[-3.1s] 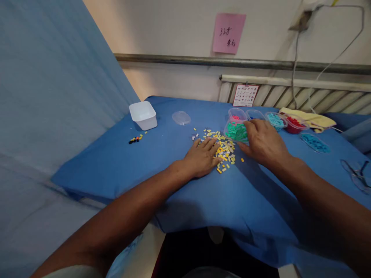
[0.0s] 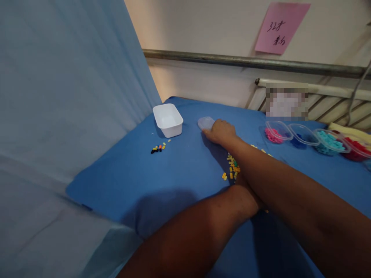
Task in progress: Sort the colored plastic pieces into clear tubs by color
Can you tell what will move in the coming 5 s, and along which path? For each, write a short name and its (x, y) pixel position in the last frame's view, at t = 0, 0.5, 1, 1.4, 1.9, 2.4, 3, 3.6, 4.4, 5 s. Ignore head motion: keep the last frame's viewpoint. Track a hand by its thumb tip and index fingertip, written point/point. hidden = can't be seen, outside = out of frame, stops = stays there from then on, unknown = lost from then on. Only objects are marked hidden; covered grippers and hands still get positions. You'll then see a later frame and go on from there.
clear tub for teal pieces: outside outside outside outside outside (349, 173) (263, 161) (252, 152) (276, 140) (202, 121)
pile of mixed colored plastic pieces: hidden hidden hidden (269, 162) (280, 164) (277, 169) (257, 176) (257, 176) (261, 172) (234, 158)
right hand: (204, 131)/(217, 125) (203, 132)/(215, 123) (209, 124)/(218, 119) (364, 155)/outside (369, 171)/outside (343, 181)/(358, 167) (269, 174)/(265, 148) (269, 161)/(253, 142) (290, 156)/(271, 136) (202, 123)/(213, 114)

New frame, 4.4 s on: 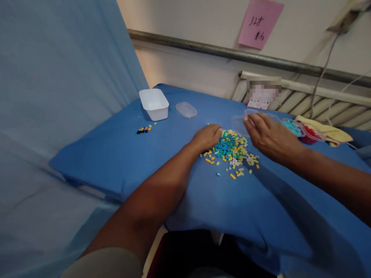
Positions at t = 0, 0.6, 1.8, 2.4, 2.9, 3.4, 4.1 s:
clear tub for teal pieces: (243, 124) (186, 108) (181, 109) (187, 108) stops
pile of mixed colored plastic pieces: (230, 149) (212, 140) (207, 145) (232, 147) (234, 142) (240, 144) (233, 143)
left hand: (222, 129)/(222, 134) (239, 157)/(241, 149) (234, 159)/(237, 151) (238, 127)/(228, 124) (260, 161)/(252, 153) (225, 158)/(216, 139) (238, 123)/(226, 131)
right hand: (253, 137)/(241, 121) (186, 110)/(197, 103) (176, 109)/(181, 105) (291, 142)/(277, 142) (290, 143)/(278, 146) (285, 145)/(275, 146) (285, 143)/(274, 144)

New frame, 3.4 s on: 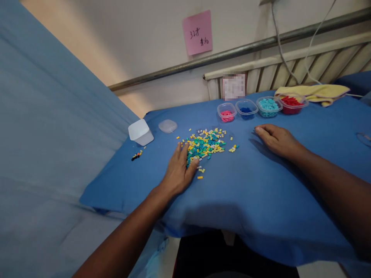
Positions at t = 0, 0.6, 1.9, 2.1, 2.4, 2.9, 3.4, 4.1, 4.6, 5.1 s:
clear tub for pink pieces: (227, 113) (227, 113) (220, 114) (220, 116) (220, 121) (206, 137) (204, 135) (215, 120) (228, 116) (234, 115)
pile of mixed colored plastic pieces: (205, 146) (207, 145) (212, 146) (213, 146) (205, 144) (205, 152) (203, 153) (210, 150) (211, 149) (204, 145)
left hand: (199, 162)/(191, 146) (207, 124)/(204, 133) (204, 143)/(207, 134) (207, 143)/(207, 134) (224, 164)/(227, 148) (197, 156)/(199, 161) (187, 147)/(193, 146) (206, 143)/(201, 132) (216, 132)/(211, 124) (224, 155)/(216, 139)
right hand: (256, 130)/(252, 132) (255, 128)/(251, 131) (226, 116)/(225, 119) (229, 119)/(229, 125) (229, 125)/(234, 132) (212, 143)/(222, 149) (211, 145)/(219, 148) (222, 131)/(229, 136) (235, 125)/(239, 131) (240, 121)/(241, 129)

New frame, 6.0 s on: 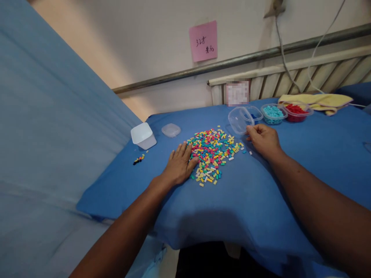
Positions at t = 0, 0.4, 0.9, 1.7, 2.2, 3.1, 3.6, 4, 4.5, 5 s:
clear tub for pink pieces: (241, 120) (239, 121) (223, 114) stops
clear tub for dark blue pieces: (254, 114) (254, 114) (254, 114) (254, 114) (248, 114) (204, 148) (217, 131) (245, 114) (244, 110) (245, 111)
pile of mixed colored plastic pieces: (213, 152) (209, 153) (204, 155) (204, 155) (204, 155) (197, 162) (197, 162) (199, 159) (200, 155) (199, 151)
left hand: (199, 157)/(192, 145) (221, 153)/(215, 141) (190, 136)/(192, 134) (199, 139)/(199, 133) (206, 153)/(211, 147) (186, 148)/(192, 146) (191, 143)/(194, 138) (199, 143)/(201, 139) (201, 144)/(203, 140) (225, 165)/(225, 150)
right hand: (247, 127)/(247, 134) (244, 128)/(246, 135) (224, 112)/(226, 118) (229, 121)/(231, 128) (250, 115)/(251, 119) (206, 163)/(214, 167) (223, 145)/(231, 147) (246, 118)/(247, 121) (250, 112)/(247, 117) (274, 110)/(273, 113)

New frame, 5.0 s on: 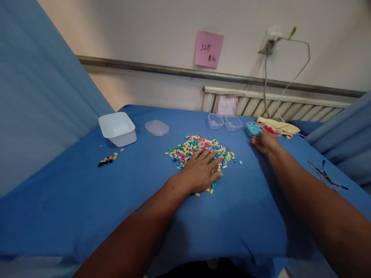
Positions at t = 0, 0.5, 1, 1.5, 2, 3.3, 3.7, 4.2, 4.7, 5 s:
clear tub for light blue pieces: (254, 129) (257, 133) (249, 138) (250, 138) (231, 146) (210, 136) (201, 133) (228, 139) (244, 136) (265, 133)
pile of mixed colored plastic pieces: (201, 157) (206, 162) (207, 161) (211, 160) (214, 167) (215, 168) (210, 165) (211, 166) (216, 159) (225, 158)
left hand: (222, 174)/(219, 158) (201, 150)/(194, 139) (225, 145)/(213, 137) (244, 180)/(237, 163) (207, 186)/(204, 182) (213, 172)/(213, 163) (190, 159)/(191, 153) (202, 146)/(196, 139) (237, 162)/(229, 149) (231, 180)/(228, 164)
right hand: (258, 128)/(257, 130) (262, 138)/(265, 139) (256, 143)/(258, 142) (258, 143)/(257, 139) (241, 150)/(238, 142) (219, 142)/(217, 131) (211, 138)/(207, 128) (241, 148)/(235, 139) (257, 147)/(254, 136) (272, 141)/(272, 132)

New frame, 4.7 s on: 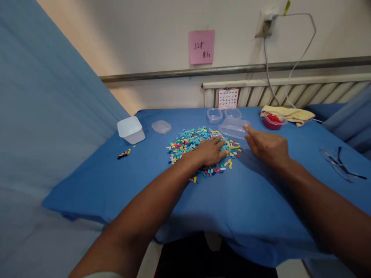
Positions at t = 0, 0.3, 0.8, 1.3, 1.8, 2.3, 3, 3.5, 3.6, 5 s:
clear tub for light blue pieces: (234, 128) (258, 123) (260, 125) (259, 126) (250, 115) stops
clear tub for red pieces: (274, 120) (274, 120) (274, 120) (274, 120) (274, 120) (271, 119) (277, 127) (277, 131) (276, 130) (202, 148)
pile of mixed colored plastic pieces: (202, 151) (204, 148) (206, 154) (206, 154) (205, 154) (204, 153) (201, 152) (200, 155) (200, 155) (197, 164)
left hand: (229, 153)/(225, 142) (220, 170)/(220, 155) (186, 149)/(182, 140) (200, 143)/(196, 136) (198, 143)/(196, 136) (199, 144)/(196, 136) (231, 146)/(224, 134) (223, 144)/(221, 142) (220, 144)/(218, 143) (186, 156)/(191, 154)
right hand: (247, 137)/(246, 127) (265, 130)/(267, 121) (265, 131)/(266, 128) (264, 127)/(264, 130) (252, 115)/(250, 118) (277, 119)/(274, 122) (283, 130)/(286, 130) (285, 132)/(287, 134) (284, 132)/(287, 133) (209, 154)/(209, 142)

